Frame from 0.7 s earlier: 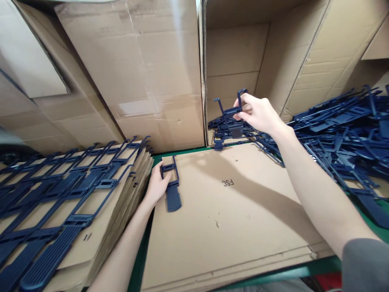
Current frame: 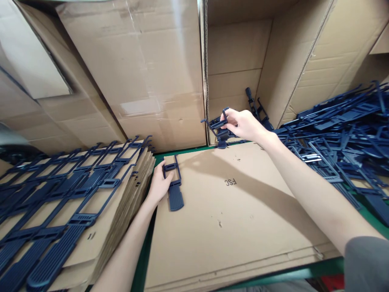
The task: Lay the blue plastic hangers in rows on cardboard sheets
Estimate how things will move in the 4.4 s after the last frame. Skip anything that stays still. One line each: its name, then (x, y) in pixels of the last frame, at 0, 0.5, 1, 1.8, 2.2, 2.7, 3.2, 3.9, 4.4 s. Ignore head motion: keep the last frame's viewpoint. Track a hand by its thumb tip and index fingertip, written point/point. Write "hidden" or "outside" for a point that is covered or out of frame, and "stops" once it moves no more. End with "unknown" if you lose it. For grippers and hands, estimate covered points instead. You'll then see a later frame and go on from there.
blue plastic hanger: (219, 127) (214, 131) (199, 177) (203, 181) (211, 181) (221, 177) (214, 196) (183, 255) (174, 253)
left hand: (172, 172)/(167, 160) (172, 172)/(167, 161) (167, 173)/(168, 161) (167, 172)/(167, 158) (167, 172)/(168, 159) (166, 171)/(169, 159) (166, 172)/(169, 159) (166, 172)/(174, 164) (167, 173)/(174, 164)
right hand: (226, 127)/(220, 122) (219, 132)/(217, 127) (204, 159)/(201, 156) (201, 164)/(196, 163) (205, 166)/(191, 168) (218, 149)/(214, 153) (198, 180)/(193, 182) (176, 225)/(166, 225) (177, 219)/(167, 213)

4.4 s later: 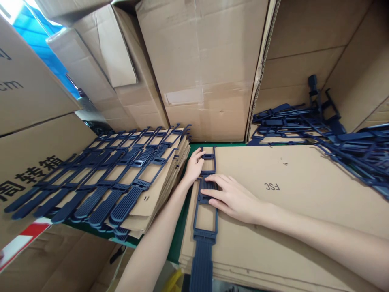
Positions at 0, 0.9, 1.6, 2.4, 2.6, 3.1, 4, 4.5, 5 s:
blue plastic hanger: (205, 231) (201, 223) (198, 220) stops
blue plastic hanger: hidden (267, 139) (269, 138) (267, 137) (267, 137) (270, 137) (283, 127) (254, 166) (247, 170)
left hand: (201, 160)/(208, 152) (205, 162)/(209, 153) (215, 167)/(216, 154) stops
right hand: (211, 202)/(201, 195) (210, 185)/(206, 180) (269, 140)/(259, 136) (269, 135)/(266, 132) (265, 138)/(263, 136) (264, 135)/(262, 134) (289, 133)/(287, 123) (267, 150)/(254, 142) (240, 154)/(240, 153)

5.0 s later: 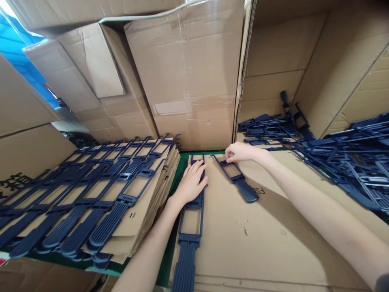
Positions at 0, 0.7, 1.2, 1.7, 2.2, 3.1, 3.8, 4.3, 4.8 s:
blue plastic hanger: (236, 178) (219, 173) (216, 173) stops
blue plastic hanger: hidden hidden hidden hidden hidden hidden (312, 156) (313, 160) (313, 131)
right hand: (229, 162)/(229, 161) (218, 161)/(220, 157) (216, 161)/(215, 157) (224, 152)/(223, 150) (216, 159)/(213, 159) (216, 159)/(216, 155) (303, 149)/(304, 150) (302, 153)/(308, 151) (304, 128)/(315, 133)

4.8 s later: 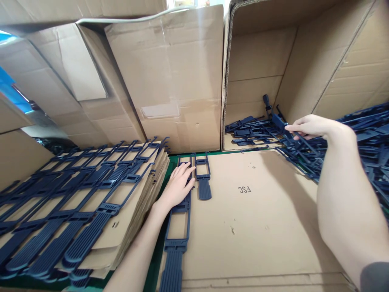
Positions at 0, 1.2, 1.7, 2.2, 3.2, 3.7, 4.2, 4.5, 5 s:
blue plastic hanger: (291, 132) (275, 134) (275, 114) (323, 105) (199, 161) (204, 163) (220, 233) (213, 232) (210, 234)
left hand: (193, 179)/(196, 169) (189, 176)/(191, 162) (186, 173)/(190, 159) (187, 173)/(190, 156) (196, 171)/(196, 168) (195, 173)/(196, 163) (188, 176)/(192, 170) (189, 179)/(193, 172) (189, 179)/(194, 173)
right hand: (284, 130)/(292, 134) (273, 131)/(274, 132) (281, 108)/(280, 113) (326, 102)/(310, 101) (214, 149)/(206, 148) (208, 143)/(207, 139) (211, 203)/(207, 199) (206, 203)/(202, 200) (205, 207)/(203, 203)

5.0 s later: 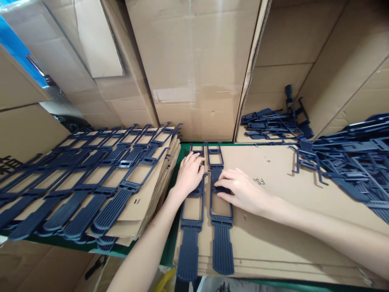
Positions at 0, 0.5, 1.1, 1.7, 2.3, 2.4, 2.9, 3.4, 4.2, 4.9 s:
blue plastic hanger: (308, 155) (308, 155) (311, 155) (316, 157) (316, 149) (310, 137) (324, 150) (343, 158) (245, 164) (239, 157)
left hand: (201, 166)/(206, 161) (212, 172)/(217, 167) (211, 170)/(216, 168) (212, 172)/(217, 169) (212, 172)/(217, 168) (212, 172)/(216, 168) (212, 172)/(216, 168) (211, 172)/(217, 168) (219, 163)/(221, 156) (219, 172)/(229, 166)
right hand: (218, 193)/(215, 189) (216, 191)/(214, 186) (314, 156)/(295, 157) (307, 162)/(303, 162) (316, 150)/(314, 147) (319, 143)/(319, 139) (338, 150)/(331, 146) (353, 162)/(345, 160) (277, 169)/(268, 165) (261, 159)/(250, 153)

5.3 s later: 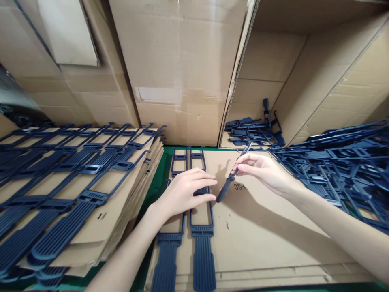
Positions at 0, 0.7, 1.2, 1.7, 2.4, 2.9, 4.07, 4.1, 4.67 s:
blue plastic hanger: (233, 174) (255, 182) (248, 182) (229, 173) (218, 169) stops
left hand: (215, 197)/(219, 185) (204, 182)/(207, 181) (204, 184)/(207, 183) (209, 194)/(211, 178) (207, 197)/(212, 178) (207, 198)/(211, 179) stops
right hand: (240, 166)/(238, 165) (257, 175)/(253, 173) (254, 184)/(249, 183) (233, 188)/(228, 176) (219, 185)/(216, 167) (218, 188)/(216, 171) (242, 158)/(240, 153) (248, 154)/(246, 151) (286, 167)/(290, 172)

